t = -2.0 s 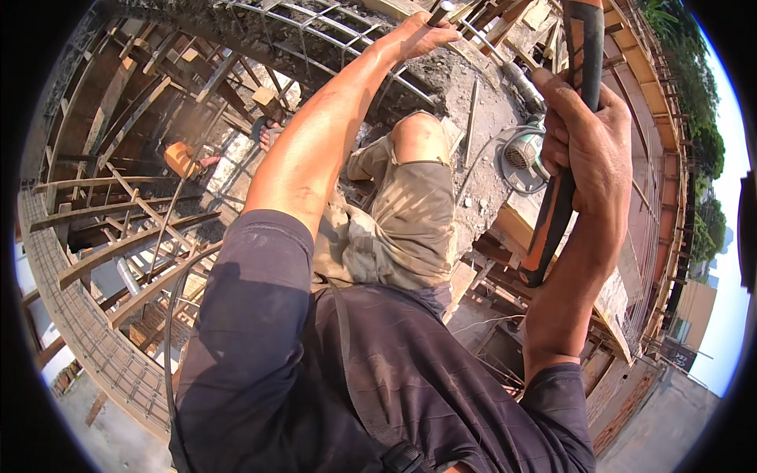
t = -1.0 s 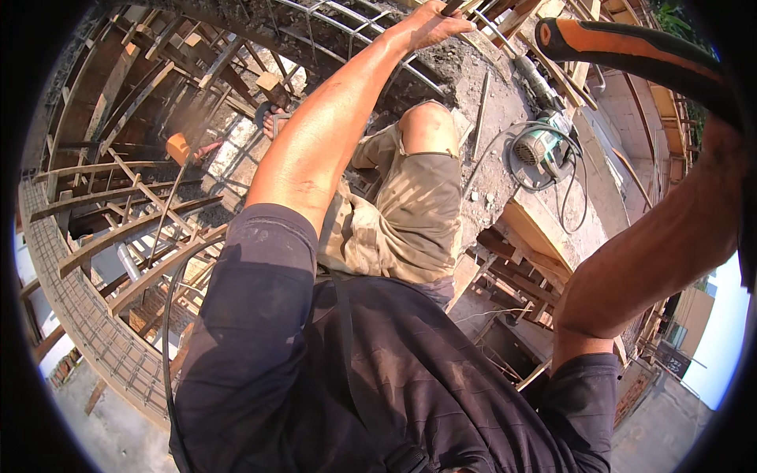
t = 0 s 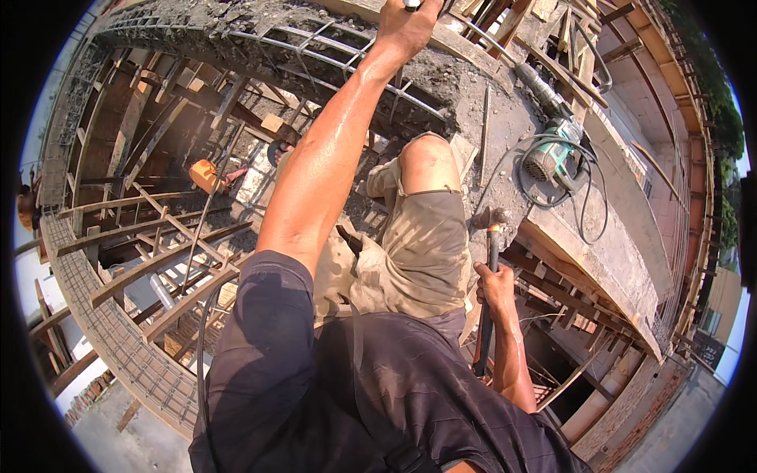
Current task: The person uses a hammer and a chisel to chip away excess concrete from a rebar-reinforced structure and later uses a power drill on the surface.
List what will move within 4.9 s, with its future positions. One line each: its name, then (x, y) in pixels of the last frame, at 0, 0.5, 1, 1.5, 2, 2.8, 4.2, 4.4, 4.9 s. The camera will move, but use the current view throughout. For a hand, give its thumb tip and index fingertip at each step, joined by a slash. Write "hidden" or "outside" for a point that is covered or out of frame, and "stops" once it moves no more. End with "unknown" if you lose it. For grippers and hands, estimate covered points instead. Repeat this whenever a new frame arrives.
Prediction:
hammer with black and orange handle: (492, 270) (484, 284) (476, 285) (474, 283) (488, 273) (487, 273) (483, 257) stops
steel chisel: (406, 21) (419, 27) (413, 13) (253, 82) (291, 94) (294, 106) (328, 79) (354, 70) (371, 125)
left hand: (429, 0)/(424, 9) outside outside (181, 20)/(215, 74) (253, 61)/(278, 92) (261, 79)/(282, 105) (325, 35)/(349, 70) (353, 24)/(370, 57) (405, 97)/(395, 111)
right hand: (478, 265)/(486, 275) (472, 275)/(475, 284) (468, 282)/(470, 288) (459, 276)/(460, 281) (467, 279)/(469, 279) (467, 275)/(471, 276) (469, 256)/(471, 256) (469, 250)/(471, 251) (474, 252)/(476, 252)

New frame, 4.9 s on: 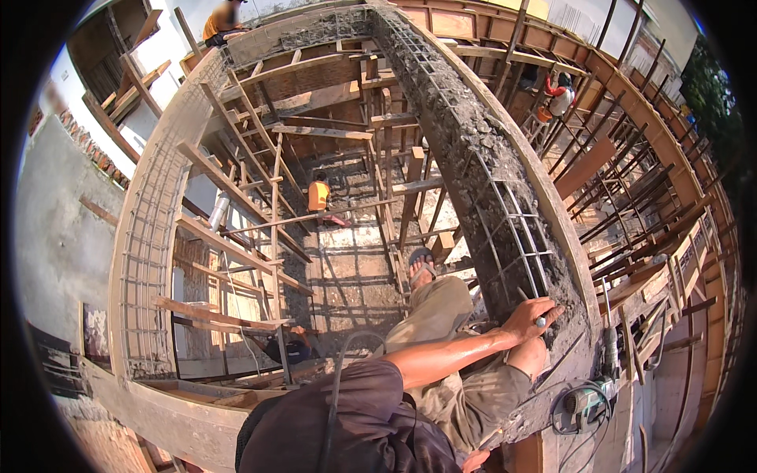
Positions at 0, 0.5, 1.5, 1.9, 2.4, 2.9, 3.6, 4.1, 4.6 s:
hammer with black and orange handle: (487, 442) (480, 445) (477, 436) (477, 432) (474, 420) (476, 427) (470, 443) (480, 452) (487, 450)
steel chisel: (531, 310) (502, 330) (486, 327) (485, 328) (477, 323) (486, 334) (485, 340) (483, 339) (489, 334)
left hand: (562, 310)/(546, 312) (505, 361)/(497, 349) (478, 340)/(486, 327) (480, 331)/(474, 338) (481, 320)/(475, 330) (482, 334)/(476, 341) (485, 350)/(476, 353) (489, 356)/(477, 358) (492, 355)/(479, 357)
right hand: (480, 434)/(481, 435) (471, 438)/(468, 443) (475, 432)/(474, 436) (473, 432)/(473, 433) (469, 427)/(468, 427) (469, 433)/(469, 433) (466, 438)/(469, 440) (467, 445)/(472, 442) (469, 444)/(474, 443)

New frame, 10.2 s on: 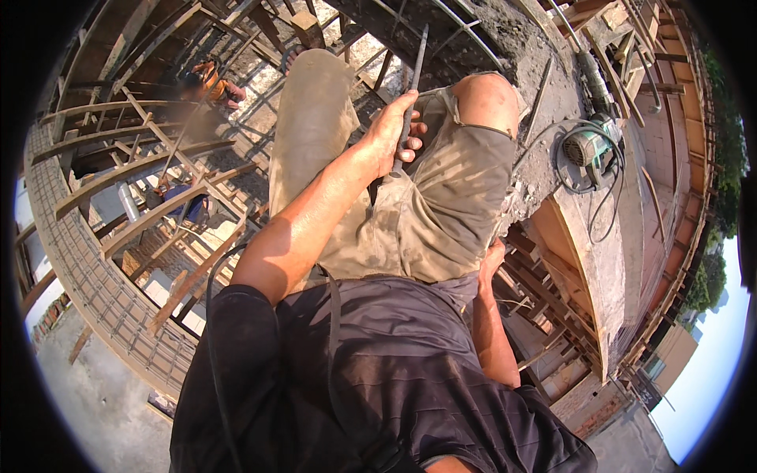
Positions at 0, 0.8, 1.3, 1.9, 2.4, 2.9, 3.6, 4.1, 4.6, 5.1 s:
hammer with black and orange handle: (494, 239) (496, 237) (497, 237) (499, 230) (570, 258) (569, 261) (608, 244) (660, 280) (696, 301) (712, 343)
steel chisel: (410, 101) (419, 103) (447, 83) (460, 72) (464, 68) (466, 60) (482, 46) (485, 38) stops
left hand: (414, 91)/(417, 117) (421, 110)/(425, 116) (453, 84)/(464, 97) (464, 67)/(481, 81) (465, 64)/(476, 75) (466, 54)/(478, 62) (481, 39)/(494, 45) (490, 30)/(504, 35) (491, 30)/(506, 36) (488, 24)/(502, 29)
right hand: (474, 234)/(482, 228) (475, 234)/(481, 231) (467, 230)/(475, 228) (484, 229)/(492, 233) (543, 240)/(539, 249) (545, 221)/(544, 230) (573, 180)/(563, 213) (651, 190)/(630, 235) (728, 250)/(682, 280) unknown

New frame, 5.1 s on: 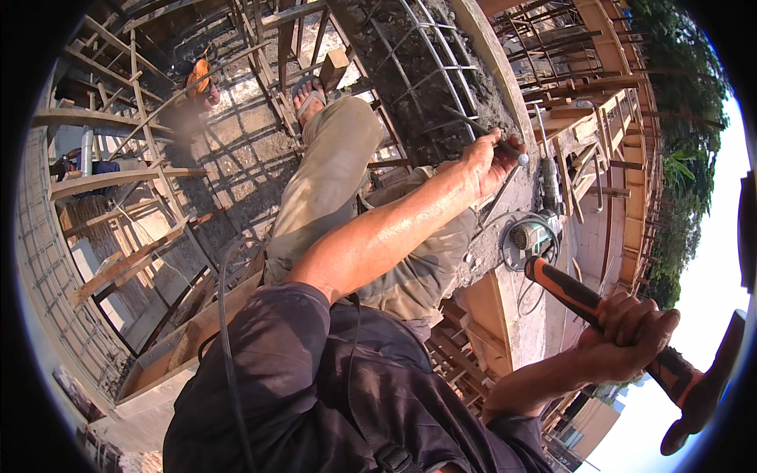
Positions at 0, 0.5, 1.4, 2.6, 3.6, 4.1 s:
hammer with black and orange handle: (633, 337) (632, 313) (533, 238) (529, 229) (510, 284) (458, 306)
steel chisel: (487, 135) (486, 131) (487, 124) (488, 124) (413, 90) (461, 67)
left hand: (491, 127)/(500, 133) (495, 129)/(507, 136) (503, 119)/(515, 125) (505, 121)/(515, 127) (407, 77)/(418, 79) (474, 78)/(470, 69)
right hand: (655, 298)/(622, 326) (631, 273)/(612, 303) (520, 222)/(522, 245) (512, 215)/(514, 240) (497, 267)/(496, 286) (453, 289)/(452, 298)

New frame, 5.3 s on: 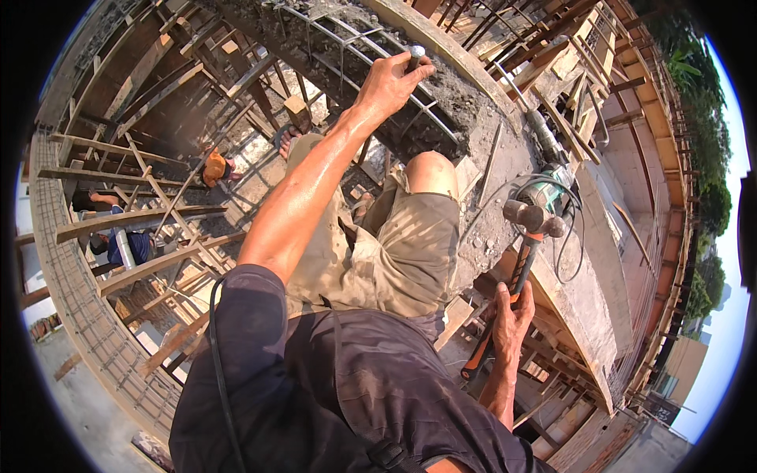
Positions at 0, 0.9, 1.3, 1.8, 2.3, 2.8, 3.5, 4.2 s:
hammer with black and orange handle: (516, 284) (520, 126) (495, 137) (667, 133) (701, 165) (573, 116) (667, 114) hidden
steel chisel: (412, 65) (423, 64) (433, 68) (435, 64) (432, 64) stops
right hand: (503, 284)/(508, 286) (487, 136)/(497, 156) (492, 137)/(500, 166) (663, 68)/(652, 116) unknown

